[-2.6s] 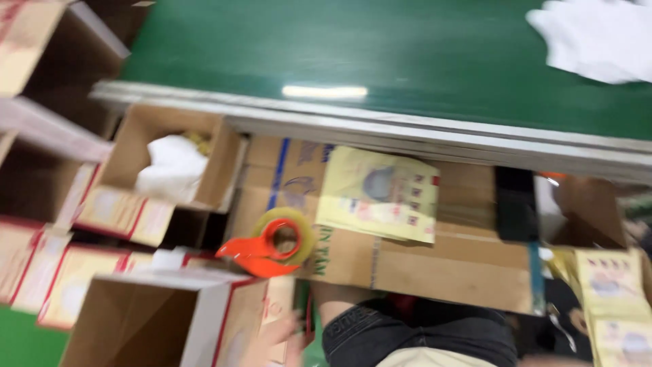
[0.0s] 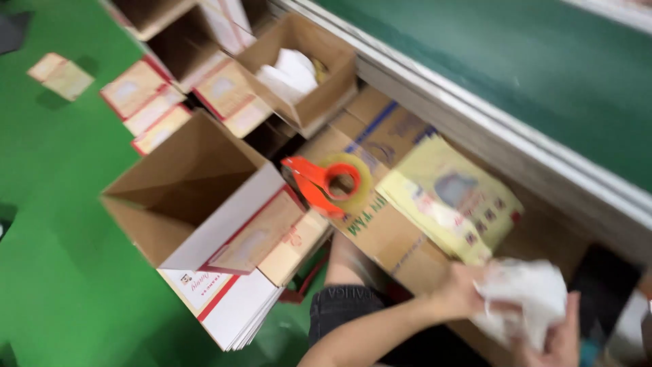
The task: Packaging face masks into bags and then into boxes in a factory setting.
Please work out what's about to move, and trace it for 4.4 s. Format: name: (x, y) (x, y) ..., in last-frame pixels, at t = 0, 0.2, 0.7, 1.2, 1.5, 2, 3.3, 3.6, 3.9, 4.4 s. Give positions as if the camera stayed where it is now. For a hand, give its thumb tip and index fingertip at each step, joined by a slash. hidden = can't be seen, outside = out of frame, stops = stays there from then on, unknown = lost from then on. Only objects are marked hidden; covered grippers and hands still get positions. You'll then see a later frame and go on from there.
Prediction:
stack of white face masks: (522, 301) (523, 284) (587, 328) (605, 344) (595, 351) (496, 324) (468, 312) (479, 293) stops
yellow printed mask bag: (451, 199) (451, 199) (451, 199) (471, 176) (476, 184) (539, 208) (543, 299) (541, 277) (525, 271) (553, 271)
left hand: (512, 303)/(505, 274) (513, 283)/(511, 264) (355, 188)/(345, 155) (491, 233)/(493, 224) (496, 228)/(495, 208) (483, 260)/(500, 251) (504, 292)/(513, 287) (503, 292)/(520, 240) (466, 283)/(479, 247) (499, 270)/(506, 262)
right hand: (522, 326)/(578, 298) (540, 332)/(547, 306) (603, 354)/(600, 303) outside/(629, 362) outside (521, 335)/(525, 312) (511, 308)/(518, 298) (546, 313)/(550, 303) (532, 304)/(540, 292) (513, 289)/(521, 274)

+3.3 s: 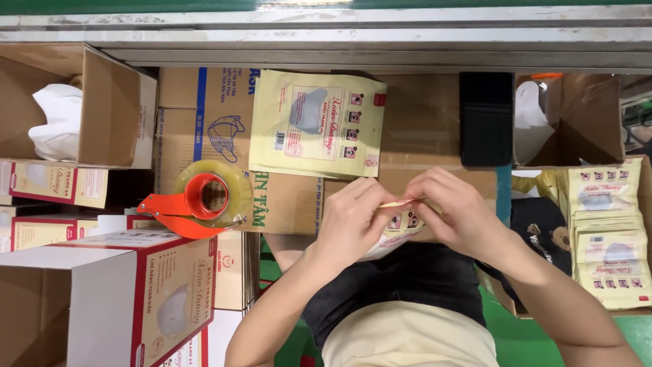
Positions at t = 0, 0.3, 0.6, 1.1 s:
stack of white face masks: (379, 252) (364, 242) (375, 227) (365, 236)
yellow printed mask bag: (399, 219) (372, 204) (357, 205) (359, 204)
left hand: (393, 207)/(395, 198) (382, 222)/(359, 163) (365, 222)/(351, 181) (369, 200)/(367, 190)
right hand: (414, 207)/(412, 196) (443, 183)/(439, 173) (425, 191)/(423, 176) (398, 199)/(390, 184)

